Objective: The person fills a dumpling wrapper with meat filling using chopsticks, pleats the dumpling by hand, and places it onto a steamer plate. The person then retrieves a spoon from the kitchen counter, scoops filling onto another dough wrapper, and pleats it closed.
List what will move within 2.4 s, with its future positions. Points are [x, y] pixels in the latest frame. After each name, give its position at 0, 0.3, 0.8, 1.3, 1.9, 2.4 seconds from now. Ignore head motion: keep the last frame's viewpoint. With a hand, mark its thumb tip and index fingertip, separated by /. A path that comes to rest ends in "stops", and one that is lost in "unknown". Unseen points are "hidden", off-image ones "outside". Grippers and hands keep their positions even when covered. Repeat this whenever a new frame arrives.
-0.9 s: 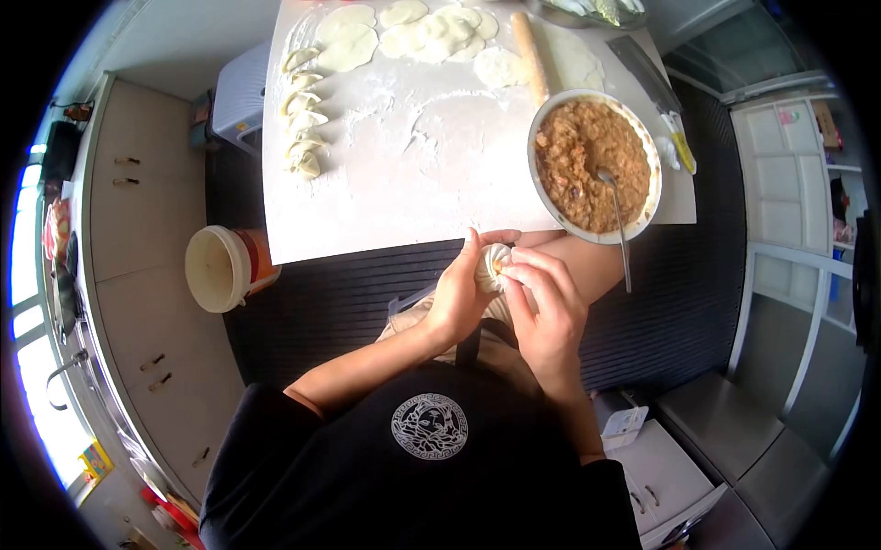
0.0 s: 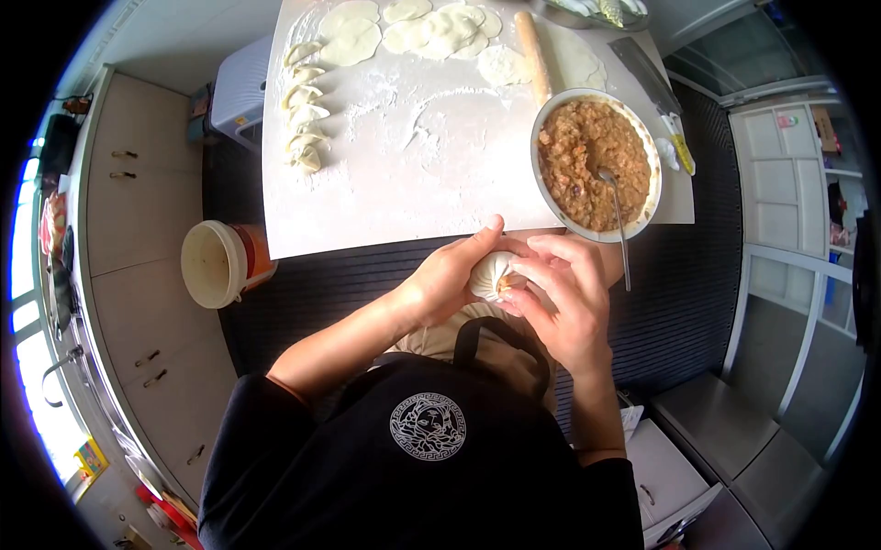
left hand: [489, 214]/[534, 256] [493, 215]/[535, 264] [497, 213]/[534, 265] [509, 218]/[536, 286] [515, 211]/[537, 286] [501, 205]/[534, 273]
right hand: [510, 290]/[522, 263] [514, 289]/[520, 270] [510, 287]/[521, 275] [511, 299]/[515, 288] [514, 296]/[521, 284] [510, 296]/[515, 281]

